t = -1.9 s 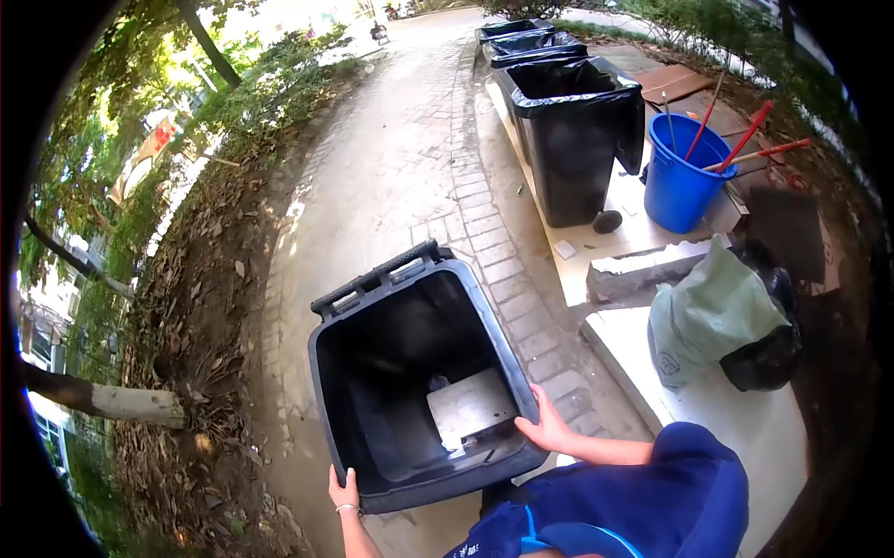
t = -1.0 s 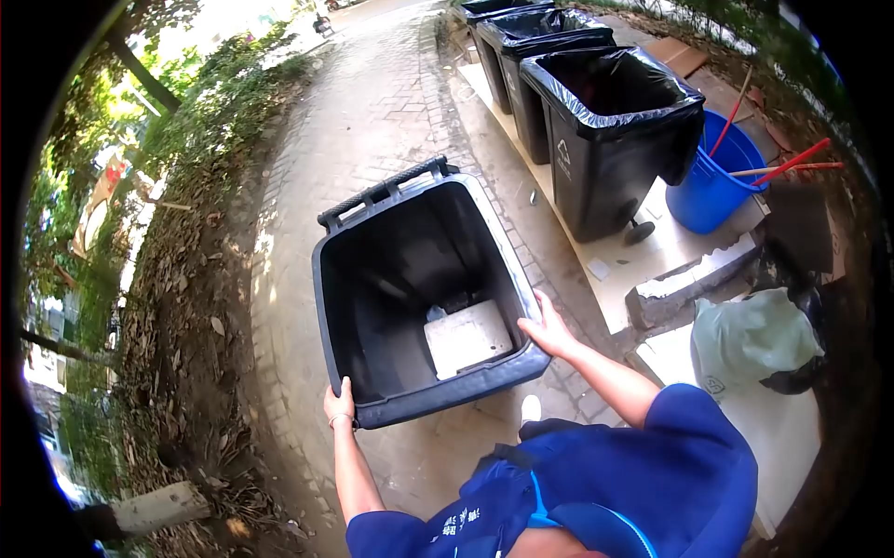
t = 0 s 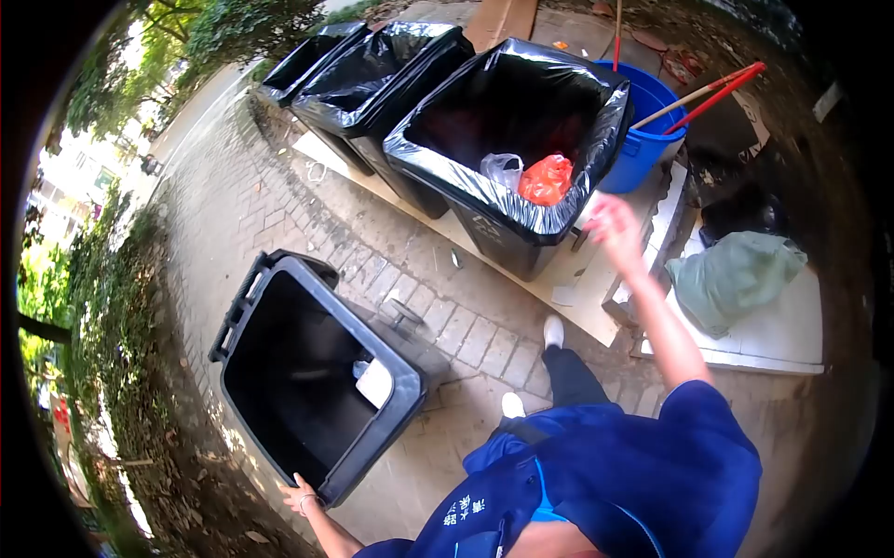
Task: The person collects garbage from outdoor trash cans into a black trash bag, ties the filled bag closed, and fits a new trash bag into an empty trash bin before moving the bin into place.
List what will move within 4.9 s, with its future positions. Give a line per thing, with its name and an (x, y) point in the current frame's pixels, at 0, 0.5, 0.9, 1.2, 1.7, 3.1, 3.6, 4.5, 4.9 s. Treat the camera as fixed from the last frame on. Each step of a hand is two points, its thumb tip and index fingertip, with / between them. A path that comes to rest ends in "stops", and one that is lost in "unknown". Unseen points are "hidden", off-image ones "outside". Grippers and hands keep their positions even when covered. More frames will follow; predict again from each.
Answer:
black wheeled trash bin with grey rim: (321, 374) (365, 183) stops
large black trash bag: hidden hidden hidden hidden hidden (638, 67) (731, 155) (746, 278) (746, 327)
left hand: (296, 466)/(281, 481) (478, 189)/(471, 166) (490, 179)/(486, 164) (490, 179)/(487, 167) (551, 106)/(550, 107) (593, 55)/(588, 60) (614, 70)/(613, 69) (630, 85)/(625, 83) (633, 86)/(630, 85)
right hand: (598, 216)/(593, 205) (632, 97)/(626, 110) (632, 87)/(629, 97) (631, 86)/(625, 90) (593, 71)/(598, 72) (672, 57)/(670, 55) unknown

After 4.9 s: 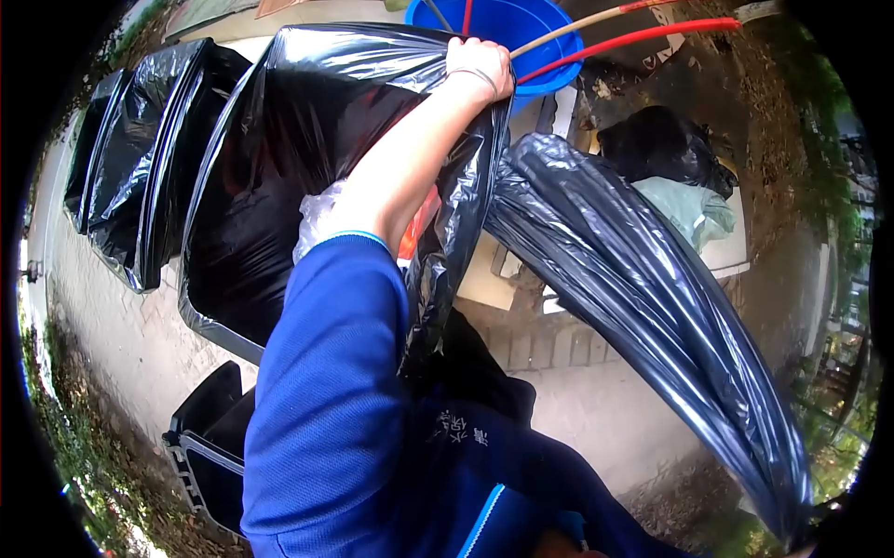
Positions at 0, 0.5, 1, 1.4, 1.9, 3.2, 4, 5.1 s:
large black trash bag: (657, 314) (645, 362) (607, 305) (520, 398) (363, 516) outside outside (459, 540)
left hand: (501, 68)/(496, 62) (517, 94)/(514, 88) (545, 176)/(552, 157) (512, 428)/(524, 394) (393, 507)/(368, 495) outside outside outside

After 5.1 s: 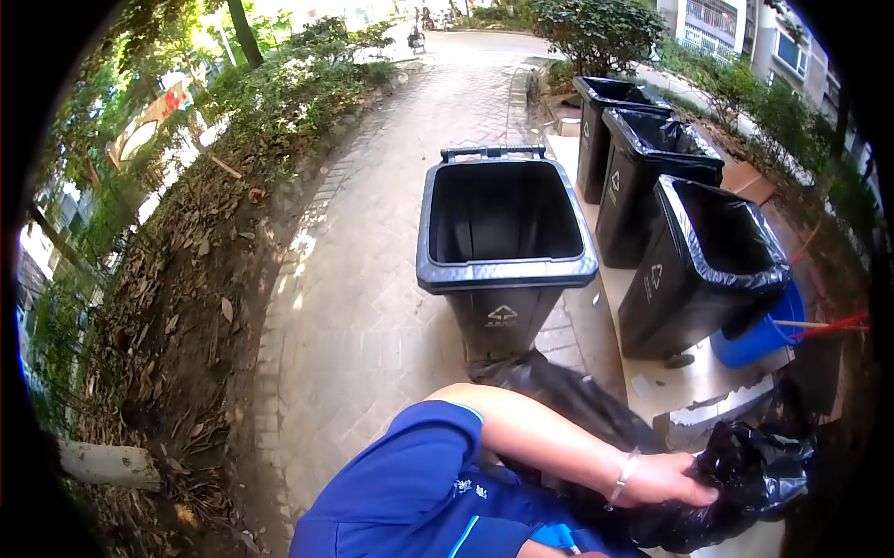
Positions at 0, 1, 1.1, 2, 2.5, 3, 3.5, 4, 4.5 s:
large black trash bag: (587, 412) (514, 217) (534, 217) (570, 229) (575, 229) (578, 232) (562, 221) (542, 239) (511, 207)
crumpled black trash bag: (733, 481) (378, 191) (416, 164) (524, 171) (528, 173) (526, 179) (512, 156) stops
left hand: (713, 496)/(713, 495) (362, 202)/(370, 197) (420, 188)/(420, 185) (521, 184)/(518, 167) (539, 171)/(528, 164) (546, 174)/(534, 163) (555, 222)/(560, 229) (500, 159)/(508, 150) (405, 248)/(403, 251)
right hand: (554, 442)/(563, 420) (512, 223)/(515, 211) (520, 211)/(528, 193) (556, 222)/(569, 203) (557, 231)/(563, 214) (555, 226)/(557, 214) (547, 230)/(558, 208) (560, 312)/(573, 309) (552, 164)/(559, 157)

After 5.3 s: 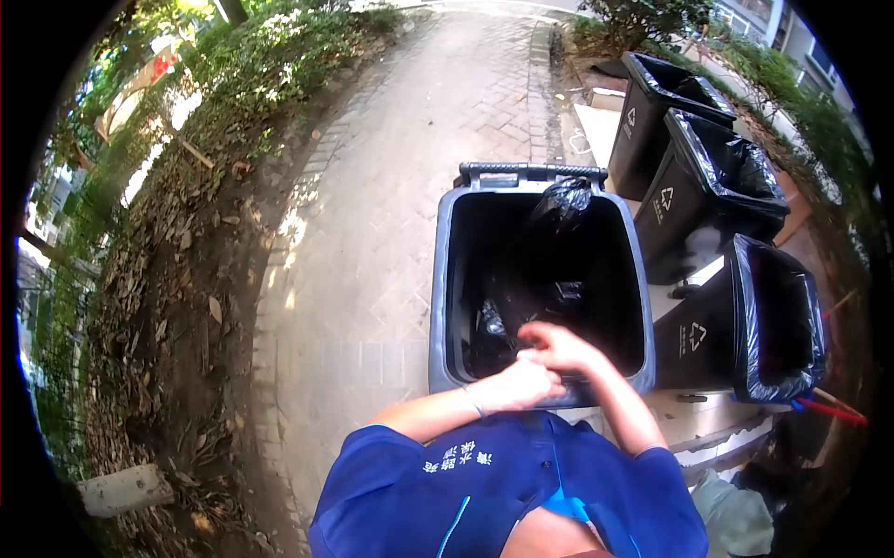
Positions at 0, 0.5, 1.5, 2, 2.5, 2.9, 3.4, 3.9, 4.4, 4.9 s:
large black trash bag: (514, 318) (566, 286) (565, 290) (538, 287) (535, 296) (560, 318) (539, 284) (546, 287) (548, 280) (524, 363)
left hand: (545, 396)/(557, 391) (547, 372)/(555, 343) (532, 248)/(541, 244) (523, 252)/(533, 251) (518, 291)/(527, 282) (544, 314)/(553, 307) (545, 320)/(538, 314) (470, 301)/(476, 297) (322, 272)/(320, 265) (367, 306)/(362, 287)
right hand: (525, 358)/(523, 334) (627, 285)/(626, 277) (636, 337)/(668, 287) (597, 302)/(605, 282) (577, 287)/(579, 280) (586, 313)/(590, 294) (591, 311)/(583, 311) (618, 272)/(611, 269) (728, 266)/(730, 263) (693, 333)/(701, 320)

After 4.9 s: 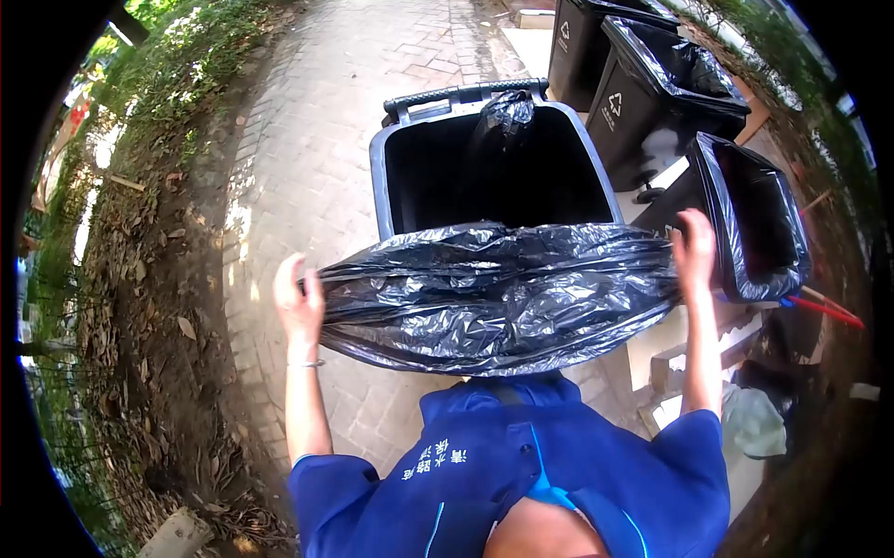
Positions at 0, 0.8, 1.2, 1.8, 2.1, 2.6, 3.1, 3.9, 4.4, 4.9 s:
large black trash bag: (496, 297) (498, 249) (492, 234) (480, 204) (484, 191) (491, 198) (508, 204) (489, 213) (494, 193) (488, 200)
left hand: (316, 277)/(305, 258) (384, 143)/(383, 142) (378, 136)/(376, 139) (379, 133)/(377, 133) (374, 167)/(372, 169) (362, 264)/(365, 252) (380, 277)/(393, 266) (391, 283)/(410, 275) (392, 288)/(413, 296) (393, 301)/(410, 309)
right hand: (674, 235)/(680, 221) (616, 123)/(607, 117) (581, 107)/(580, 109) (555, 104)/(554, 102) (599, 156)/(600, 150) (637, 258)/(636, 252) (655, 262)/(650, 257) (513, 354)/(508, 356) (460, 343)/(459, 330) (466, 343)/(455, 330)

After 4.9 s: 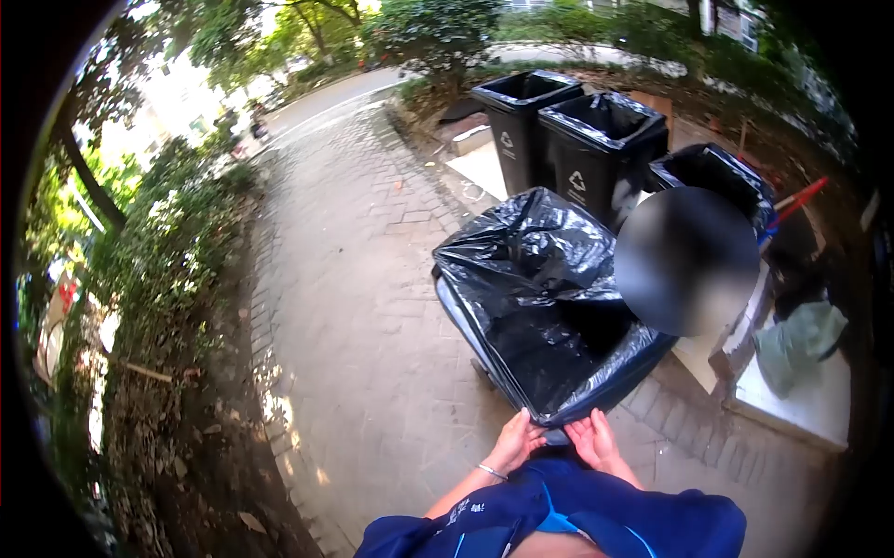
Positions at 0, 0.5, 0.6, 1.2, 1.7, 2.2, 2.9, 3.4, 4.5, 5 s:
black wheeled trash bin with grey rim: (545, 307) (545, 307) (545, 307) (545, 307) (545, 307) (545, 307) (545, 307) (544, 309) (439, 215) (429, 184)
large black trash bag: (545, 304) (554, 312) (553, 312) (552, 313) (552, 314) (550, 334) (559, 324) (540, 306) (442, 216) (435, 188)
left hand: (525, 410)/(541, 410) (524, 416)/(541, 415) (523, 416)/(540, 419) (514, 415)/(529, 420) (514, 409)/(524, 419) (516, 428)/(530, 430) (468, 455)/(471, 468) (572, 403)/(523, 397) (382, 249)/(361, 257) (370, 202)/(360, 210)
right hand: (598, 408)/(585, 405) (609, 415)/(583, 415) (606, 418)/(583, 417) (598, 417)/(578, 422) (592, 413)/(574, 427) (589, 419)/(574, 424) (644, 417)/(637, 425) (674, 275)/(676, 273) (507, 209)/(520, 199) (482, 181)/(491, 176)

